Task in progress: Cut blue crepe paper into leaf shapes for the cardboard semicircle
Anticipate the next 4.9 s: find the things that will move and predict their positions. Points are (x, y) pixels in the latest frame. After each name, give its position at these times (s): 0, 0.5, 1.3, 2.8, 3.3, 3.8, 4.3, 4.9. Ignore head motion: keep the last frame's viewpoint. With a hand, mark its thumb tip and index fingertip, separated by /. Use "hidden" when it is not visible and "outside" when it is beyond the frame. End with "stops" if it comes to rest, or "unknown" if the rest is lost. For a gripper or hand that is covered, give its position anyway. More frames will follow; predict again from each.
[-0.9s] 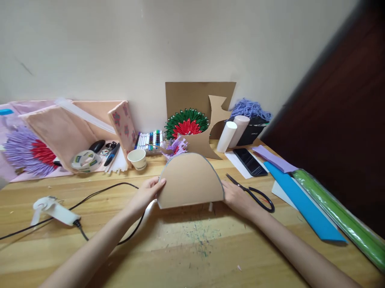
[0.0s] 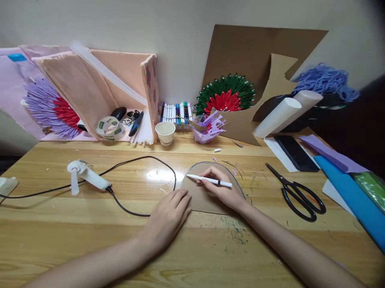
cardboard semicircle: (211, 190) (209, 190) (212, 188) (228, 187) stops
white marker pen: (209, 181) (209, 180) (209, 181) (237, 176) (224, 173) (225, 169) (227, 165) (228, 164)
left hand: (188, 210)/(193, 198) (186, 206)/(192, 196) (186, 206)/(193, 196) (221, 223)/(226, 204) (218, 218)/(222, 203) (215, 216)/(222, 203) (211, 215)/(223, 203) (210, 215)/(223, 202)
right hand: (201, 180)/(201, 180) (203, 177)/(202, 177) (206, 177)/(204, 176) (234, 173)/(223, 172) (218, 175)/(217, 175) (220, 171)/(216, 169) (223, 166)/(218, 163) (225, 164)/(220, 160)

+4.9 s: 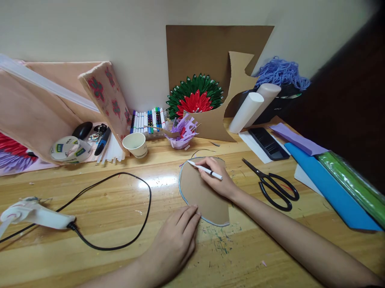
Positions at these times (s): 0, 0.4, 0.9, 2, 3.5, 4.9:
cardboard semicircle: (205, 193) (204, 192) (206, 195) (232, 161) (194, 175) (194, 175)
white marker pen: (205, 170) (204, 170) (226, 158) (293, 167) (251, 183) (252, 196)
left hand: (189, 231)/(202, 214) (189, 230)/(202, 214) (191, 219)/(188, 190) (202, 201)/(191, 177) (209, 185)/(196, 172) (209, 185)/(197, 173)
right hand: (201, 170)/(195, 167) (202, 169)/(197, 167) (218, 158)/(215, 159) (272, 167)/(284, 164) (237, 181)/(238, 182) (238, 195)/(238, 196)

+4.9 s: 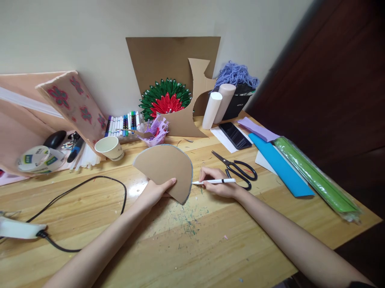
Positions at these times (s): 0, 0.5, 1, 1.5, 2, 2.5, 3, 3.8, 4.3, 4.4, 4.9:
cardboard semicircle: (165, 170) (161, 165) (158, 163) (158, 163) (158, 163) (153, 162) (152, 162) (152, 162) (152, 162) (152, 162) (151, 174)
white marker pen: (214, 182) (211, 173) (212, 174) (212, 174) (212, 176) (212, 177) (210, 177) (208, 184) (208, 184) (207, 185) (206, 137)
left hand: (177, 177)/(170, 169) (173, 175)/(167, 169) (172, 173)/(166, 166) (170, 173)/(166, 166) (169, 173)/(167, 167) (166, 171)/(161, 163) (165, 171)/(160, 162) (164, 170)/(159, 161) (164, 170)/(159, 161) (163, 170)/(158, 161) (165, 179)/(162, 174)
right hand: (203, 183)/(203, 184) (201, 172)/(198, 171) (201, 172)/(200, 174) (202, 174)/(200, 174) (202, 177)/(200, 177) (202, 177)/(195, 175) (201, 177)/(193, 174) (198, 185)/(190, 182) (198, 186)/(190, 182) (197, 187)/(190, 185) (198, 138)/(203, 133)

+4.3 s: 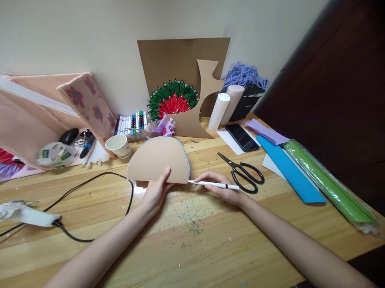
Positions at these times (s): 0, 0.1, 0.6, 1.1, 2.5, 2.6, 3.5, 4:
cardboard semicircle: (159, 160) (159, 161) (158, 172) (157, 168) (158, 171) (158, 171) (162, 168) (172, 166)
white marker pen: (214, 184) (213, 185) (212, 138) (206, 137) (243, 140) (232, 128) (194, 153) (206, 160)
irregular cardboard offcut: (199, 106) (199, 106) (199, 106) (195, 110) (232, 103) (225, 93) (189, 104) (189, 104)
left hand: (170, 169)/(165, 160) (170, 169)/(165, 160) (171, 178)/(168, 172) (167, 173)/(183, 182) (147, 175)/(151, 175) (147, 177)/(151, 177) (152, 188)/(135, 163) (148, 179)/(149, 174)
right hand: (203, 186)/(196, 182) (203, 187)/(195, 184) (204, 138)/(209, 134) (201, 138)/(205, 135) (231, 138)/(238, 142) (222, 127)/(227, 131) (186, 157)/(190, 154) (194, 162)/(201, 161)

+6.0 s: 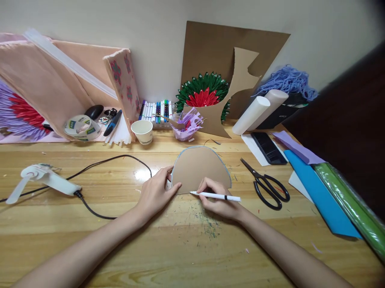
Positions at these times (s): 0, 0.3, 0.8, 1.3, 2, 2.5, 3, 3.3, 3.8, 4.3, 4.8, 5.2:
white marker pen: (215, 196) (215, 196) (215, 196) (215, 194) (217, 192) (218, 190) (222, 187) (226, 185) (232, 184) (235, 182) (239, 181) (239, 181)
right hand: (200, 196)/(201, 196) (200, 196)/(200, 197) (199, 195)/(199, 195) (200, 192)/(199, 191) (201, 189)/(201, 188) (202, 187)/(203, 185) (205, 182)/(207, 183) (209, 181)/(212, 183) (213, 179)/(217, 182) (217, 179)/(222, 182) (223, 179)/(228, 184) (224, 181)/(231, 187)

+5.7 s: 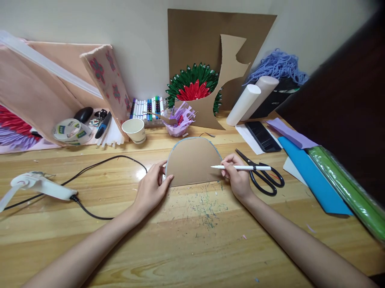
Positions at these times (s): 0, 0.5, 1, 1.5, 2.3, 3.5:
cardboard semicircle: (194, 162) (191, 160) (191, 158) (196, 150) (194, 162) (192, 163)
white marker pen: (241, 168) (238, 169) (240, 159) (239, 159) (234, 162) (206, 189)
left hand: (171, 175)/(169, 162) (164, 171)/(167, 162) (160, 167)/(163, 163) (155, 164)/(159, 157) (168, 171)/(163, 155) (169, 174)/(168, 157)
right hand: (223, 161)/(224, 164) (220, 162)/(221, 162) (227, 150)/(223, 148) (225, 154)/(223, 147) (219, 160)/(218, 154) (196, 190)/(192, 190)

